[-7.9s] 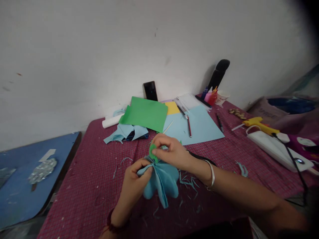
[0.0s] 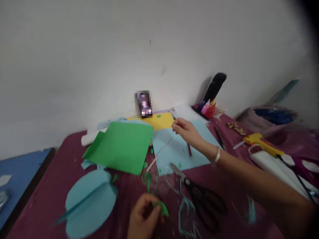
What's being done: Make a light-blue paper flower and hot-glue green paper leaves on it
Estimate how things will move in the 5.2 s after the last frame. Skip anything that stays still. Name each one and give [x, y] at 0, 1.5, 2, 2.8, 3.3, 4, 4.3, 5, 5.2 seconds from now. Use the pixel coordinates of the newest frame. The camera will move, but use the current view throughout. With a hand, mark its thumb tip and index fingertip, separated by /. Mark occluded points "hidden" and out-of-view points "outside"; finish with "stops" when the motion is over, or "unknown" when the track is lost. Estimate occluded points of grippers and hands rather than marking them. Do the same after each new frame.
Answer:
green paper leaf: hidden [188, 229] [183, 222] [181, 215] [181, 217] [175, 212] [169, 211] [166, 211] [153, 209]
right hand: [171, 126]/[172, 129] [188, 229]/[191, 226] [185, 231]/[188, 225] [184, 218]/[185, 214] [183, 218]/[184, 223] [183, 216]/[184, 225] [186, 221]/[182, 217] [188, 213]/[186, 215] [205, 209]/[196, 195]

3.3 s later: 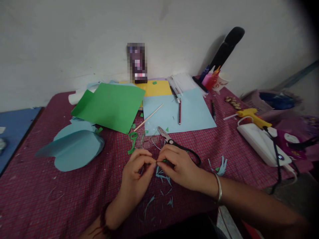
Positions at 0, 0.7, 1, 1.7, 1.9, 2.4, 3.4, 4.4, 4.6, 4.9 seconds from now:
green paper leaf: [157, 161] [152, 158] [147, 157] [143, 155] [132, 153] [135, 153] [122, 148] [127, 153] stops
black-handled scissors: [175, 145] [175, 145] [175, 145] [175, 145] [174, 149] [189, 149] [155, 160] [155, 165] stops
left hand: [153, 162]/[156, 166] [156, 158]/[158, 171] [150, 157]/[151, 161] [148, 157]/[144, 159] [139, 152]/[133, 151] [138, 154]/[133, 151] [126, 146]/[126, 153] [129, 158]/[129, 163] [129, 159]/[130, 163] [129, 155]/[130, 163]
right hand: [159, 162]/[159, 165] [159, 161]/[158, 166] [160, 163]/[157, 159] [164, 159]/[162, 160] [181, 161]/[176, 150] [190, 159]/[183, 141] [162, 179]/[149, 157] [162, 183]/[149, 162] [161, 182]/[150, 163] [163, 184]/[149, 161]

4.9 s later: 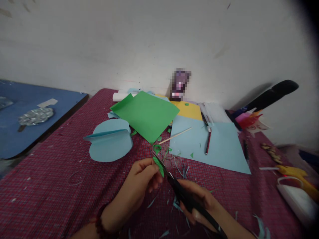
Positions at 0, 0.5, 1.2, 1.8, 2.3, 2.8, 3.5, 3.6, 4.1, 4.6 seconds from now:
green paper leaf: [159, 166] [159, 165] [160, 166] [159, 167] [160, 169] [160, 169] [161, 169] [162, 169] [170, 180] [171, 182]
black-handled scissors: [182, 192] [182, 191] [181, 190] [181, 190] [181, 191] [181, 191] [184, 189] [195, 189] [214, 182] [214, 182]
left hand: [160, 169]/[158, 178] [161, 166]/[160, 178] [160, 164]/[158, 178] [160, 165]/[157, 177] [160, 166]/[157, 180] [160, 168]/[158, 180] [162, 167]/[159, 179] [164, 169]/[158, 178] [174, 183]/[167, 179] [174, 182]/[167, 179]
right hand: [189, 222]/[173, 183] [190, 221]/[170, 184] [192, 216]/[172, 185] [192, 216]/[173, 185] [192, 221]/[174, 186] [190, 218]/[174, 186] [188, 213]/[177, 184] [195, 205]/[183, 179] [196, 185]/[186, 181] [177, 186]/[174, 190]

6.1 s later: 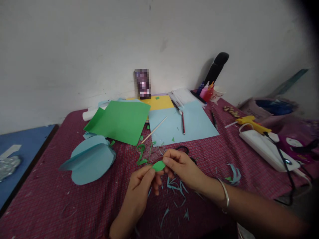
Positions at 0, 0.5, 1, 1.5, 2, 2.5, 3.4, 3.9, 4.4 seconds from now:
light-blue paper flower: [91, 160] [91, 160] [91, 160] [91, 160] [91, 160] [94, 159] [133, 203] [137, 203] [136, 205]
green paper leaf: [159, 166] [161, 166] [158, 165] [164, 161] [162, 163] [172, 150] [180, 149] [179, 153] [179, 153]
left hand: [156, 168]/[161, 177] [152, 164]/[162, 180] [162, 170]/[159, 174] [153, 163]/[159, 177] [162, 171]/[160, 181] [86, 156]/[83, 151] [123, 211]/[121, 208] [126, 223]/[131, 209] [118, 231]/[135, 216]
right hand: [162, 159]/[165, 165] [160, 169]/[162, 169] [165, 156]/[159, 157] [161, 160]/[165, 163] [161, 166]/[165, 168] [168, 150]/[172, 157] [180, 152]/[178, 152] [147, 235]/[151, 220] [143, 214]/[147, 221]

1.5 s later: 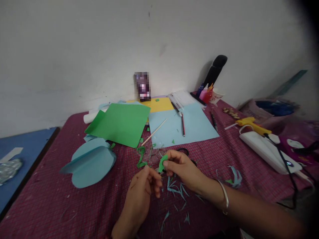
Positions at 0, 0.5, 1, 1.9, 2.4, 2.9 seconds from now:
light-blue paper flower: [92, 163] [92, 163] [93, 163] [132, 207] [136, 206] [135, 209]
green paper leaf: [162, 163] [161, 166] [171, 153] [179, 151] [177, 155] [177, 155]
left hand: [152, 166]/[158, 179] [161, 174]/[159, 183] [85, 160]/[82, 154] [122, 215]/[119, 212] [125, 228]/[129, 213] [116, 236]/[134, 220]
right hand: [160, 163]/[164, 165] [159, 168]/[164, 170] [167, 153]/[171, 159] [178, 154]/[177, 154] outside/[149, 225] [141, 218]/[145, 225]

